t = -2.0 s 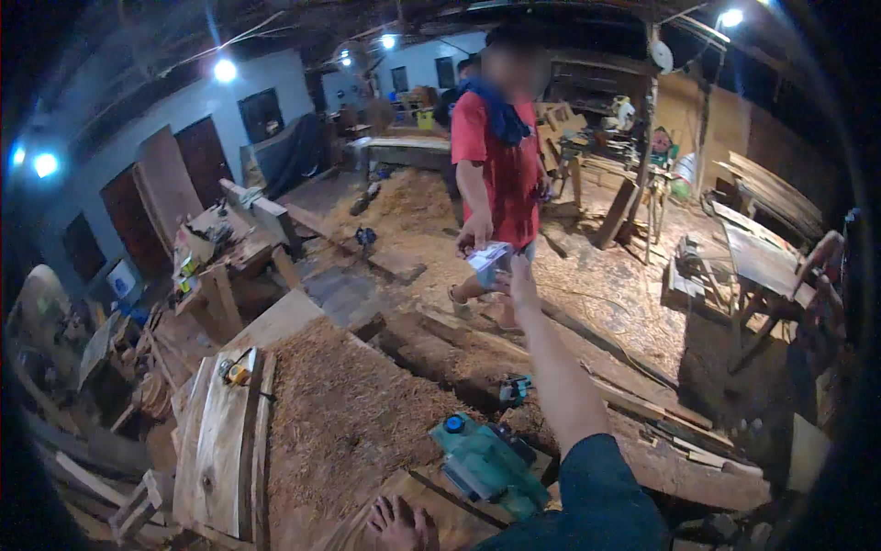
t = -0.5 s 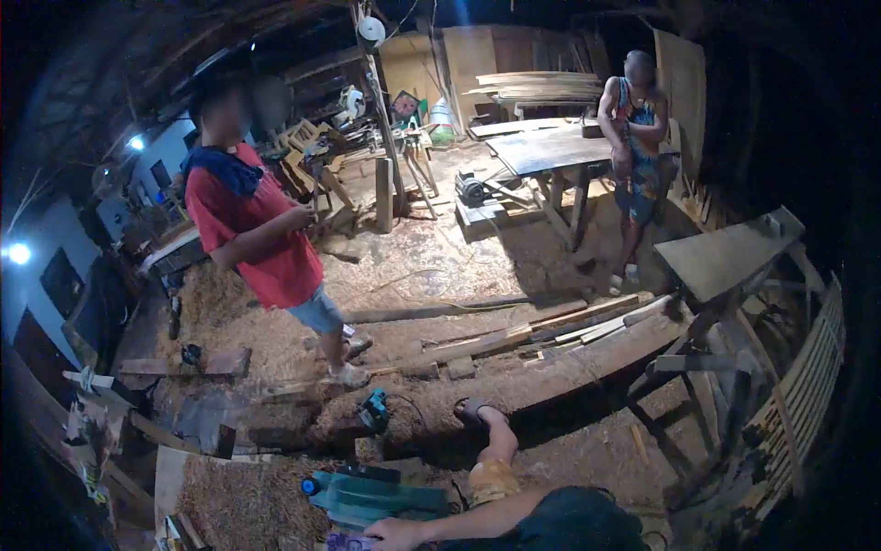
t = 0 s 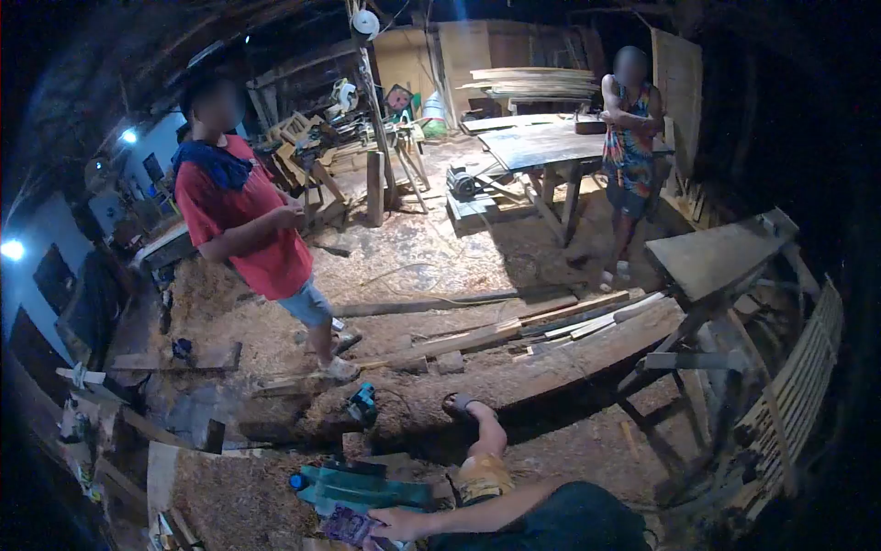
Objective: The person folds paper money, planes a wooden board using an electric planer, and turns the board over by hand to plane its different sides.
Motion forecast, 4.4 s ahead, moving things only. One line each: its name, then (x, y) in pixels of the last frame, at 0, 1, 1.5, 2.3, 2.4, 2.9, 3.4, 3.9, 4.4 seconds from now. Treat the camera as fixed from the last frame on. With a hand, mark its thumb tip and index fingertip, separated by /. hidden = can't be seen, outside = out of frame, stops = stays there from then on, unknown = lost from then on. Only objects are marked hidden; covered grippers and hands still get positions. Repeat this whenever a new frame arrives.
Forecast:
purple banknote: (351, 526) (361, 513) (376, 522) (388, 541) (388, 543) (403, 543) (408, 545) (411, 538) (397, 528)
left hand: (365, 518)/(355, 504) (363, 522)/(366, 515) (354, 522)/(353, 518) (359, 546)/(350, 541) (365, 547)/(355, 540) (371, 547)/(369, 541) (388, 544)/(389, 539) (389, 542)/(388, 534) (403, 530)/(399, 521)
right hand: (371, 532)/(365, 523) (379, 519)/(382, 517) (381, 517)/(387, 516) (383, 534)/(384, 527) (385, 538)/(387, 529) (392, 538)/(387, 534) (396, 536)/(386, 532) (394, 532)/(395, 535) (404, 526)/(395, 516)

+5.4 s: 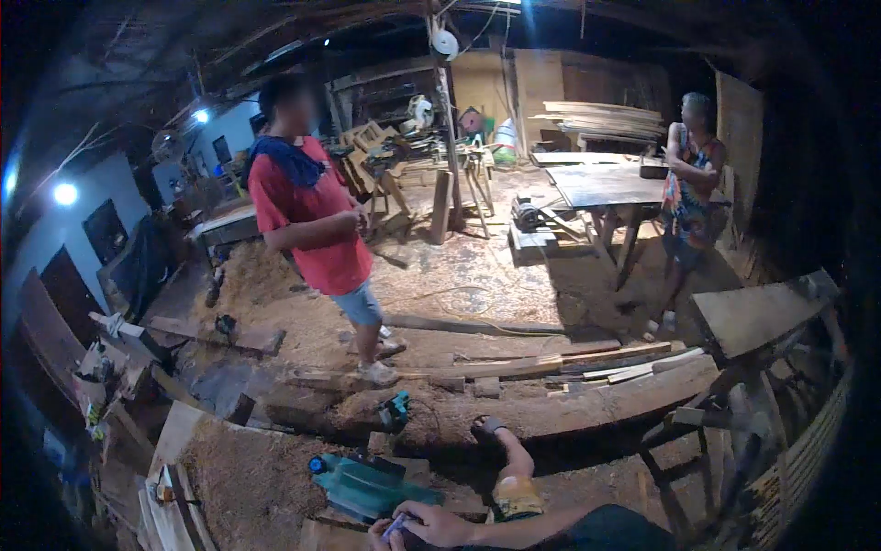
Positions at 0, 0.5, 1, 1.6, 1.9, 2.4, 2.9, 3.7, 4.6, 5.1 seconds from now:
purple banknote: (396, 526) (413, 535) (417, 539) (426, 533) (422, 545) (420, 542) (443, 533) (483, 507) (493, 546) (491, 544)
left hand: (393, 530)/(388, 518) (401, 535)/(397, 524) (405, 537)/(399, 523) (406, 537)/(406, 527) (406, 542)/(408, 537) (418, 542)/(417, 536) (437, 539)/(435, 531) (466, 517)/(468, 515) (474, 545)/(479, 539) outside/(486, 539)
right hand: (400, 519)/(396, 514) (411, 524)/(402, 519) (411, 530)/(405, 525) (424, 528)/(408, 518) (422, 536)/(410, 527) (426, 538)/(416, 532) (446, 531)/(442, 524) (493, 506)/(490, 494) outside/(476, 549) (487, 550)/(481, 543)

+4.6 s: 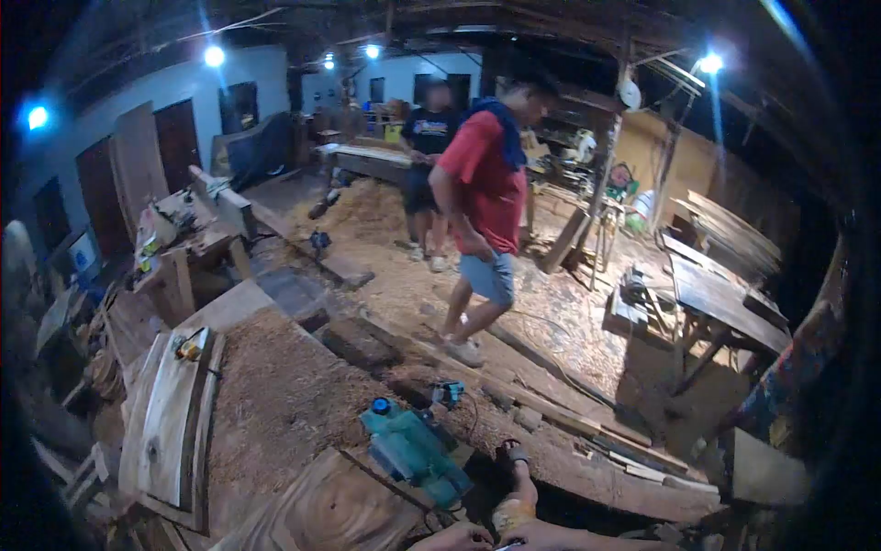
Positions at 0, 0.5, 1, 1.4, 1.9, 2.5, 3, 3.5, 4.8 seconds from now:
purple banknote: (505, 547) (501, 545) outside (488, 545) (484, 545) (481, 542) hidden hidden hidden
green electric planer: (416, 449) (416, 449) (416, 449) (416, 449) (416, 449) (416, 449) (416, 449) (414, 463) (351, 479)
wooden board with swirling grain: (324, 514) (324, 514) (324, 514) (324, 514) (324, 514) (324, 514) (324, 514) (288, 537) (289, 543)
left hand: (483, 540)/(488, 537) outside/(491, 540) outside/(489, 546) (475, 550)/(479, 541) outside/(481, 541) (469, 548)/(474, 538) (405, 517)/(402, 510) (287, 480)/(282, 482) (286, 484)/(283, 485)
right hand: (503, 549)/(497, 541) (503, 547)/(499, 539) outside/(501, 546) (496, 549)/(494, 543) (490, 549)/(486, 543) (479, 547)/(483, 539) (469, 454)/(474, 446) (404, 467)/(405, 456) (330, 471)/(336, 470)

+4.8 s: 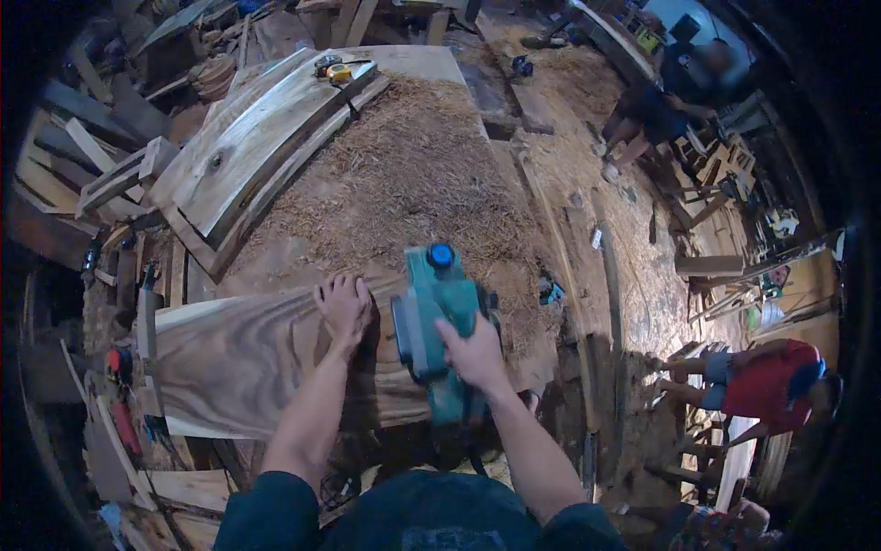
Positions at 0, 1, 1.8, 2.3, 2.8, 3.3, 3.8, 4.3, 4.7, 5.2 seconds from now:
green electric planer: (440, 328) (447, 330) (459, 355) (446, 328) (467, 400) (448, 348) (441, 326) (467, 408) (437, 309) (460, 373)
right hand: (445, 321)/(448, 321) (451, 334)/(459, 321) (465, 367)/(469, 355) (448, 331)/(453, 316) (479, 436)/(483, 425) (466, 343)/(462, 355) (458, 312)/(453, 327) (497, 437)/(489, 437) (455, 282)/(446, 297) (484, 396)/(479, 401)

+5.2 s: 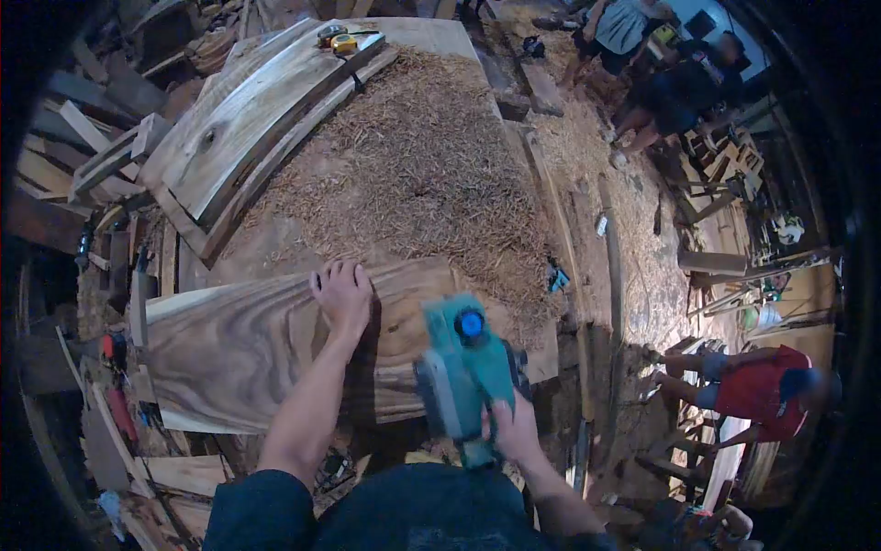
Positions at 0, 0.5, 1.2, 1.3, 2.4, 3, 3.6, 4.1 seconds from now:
green electric planer: (468, 375) (457, 357) (449, 318) (464, 358) (523, 309) stops
wooden board with swirling grain: (306, 349) (305, 353) (294, 360) (291, 354) (305, 337) (327, 369) (302, 369) (296, 380)
left hand: (358, 269)/(353, 265) (356, 267)/(350, 261) (351, 266)/(347, 265) (353, 269)/(349, 268) (197, 438)/(201, 413) (178, 432)/(171, 408) (98, 343)/(105, 334) (115, 387)/(119, 375)
right hand: (493, 400)/(487, 403) (485, 371)/(474, 379) (471, 313)/(467, 318) (484, 372)/(481, 365) (496, 394)/(521, 365) (451, 442)/(481, 404) (468, 444)/(494, 412) (455, 466)/(481, 425)

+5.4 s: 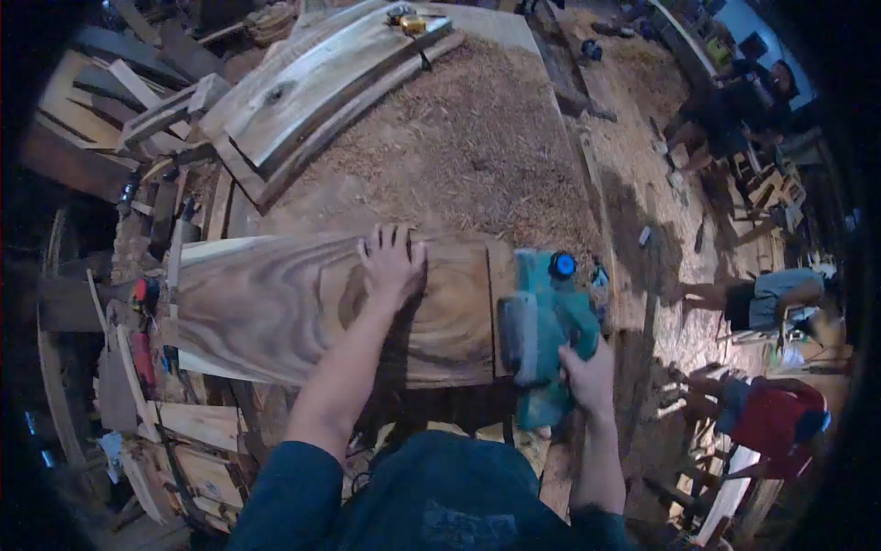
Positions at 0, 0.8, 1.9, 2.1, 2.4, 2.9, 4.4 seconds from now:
green electric planer: (548, 335) (461, 268) (473, 310) (490, 387) (481, 334) (489, 324) (476, 255)
wooden board with swirling grain: (337, 310) (335, 309) (339, 305) (345, 300) (343, 300) (357, 294) (337, 304)
left hand: (419, 245)/(401, 226) (390, 230)/(387, 230) (390, 227)/(387, 228) (392, 226)/(387, 225) (387, 227)/(383, 226) (494, 270)/(475, 259) (379, 232)/(374, 229)
right hand: (561, 348)/(569, 336) (466, 269)/(476, 255) (495, 316)/(485, 321) (514, 425)/(508, 419) (492, 362)/(497, 354) (499, 347)/(496, 340) (501, 238)/(491, 249)

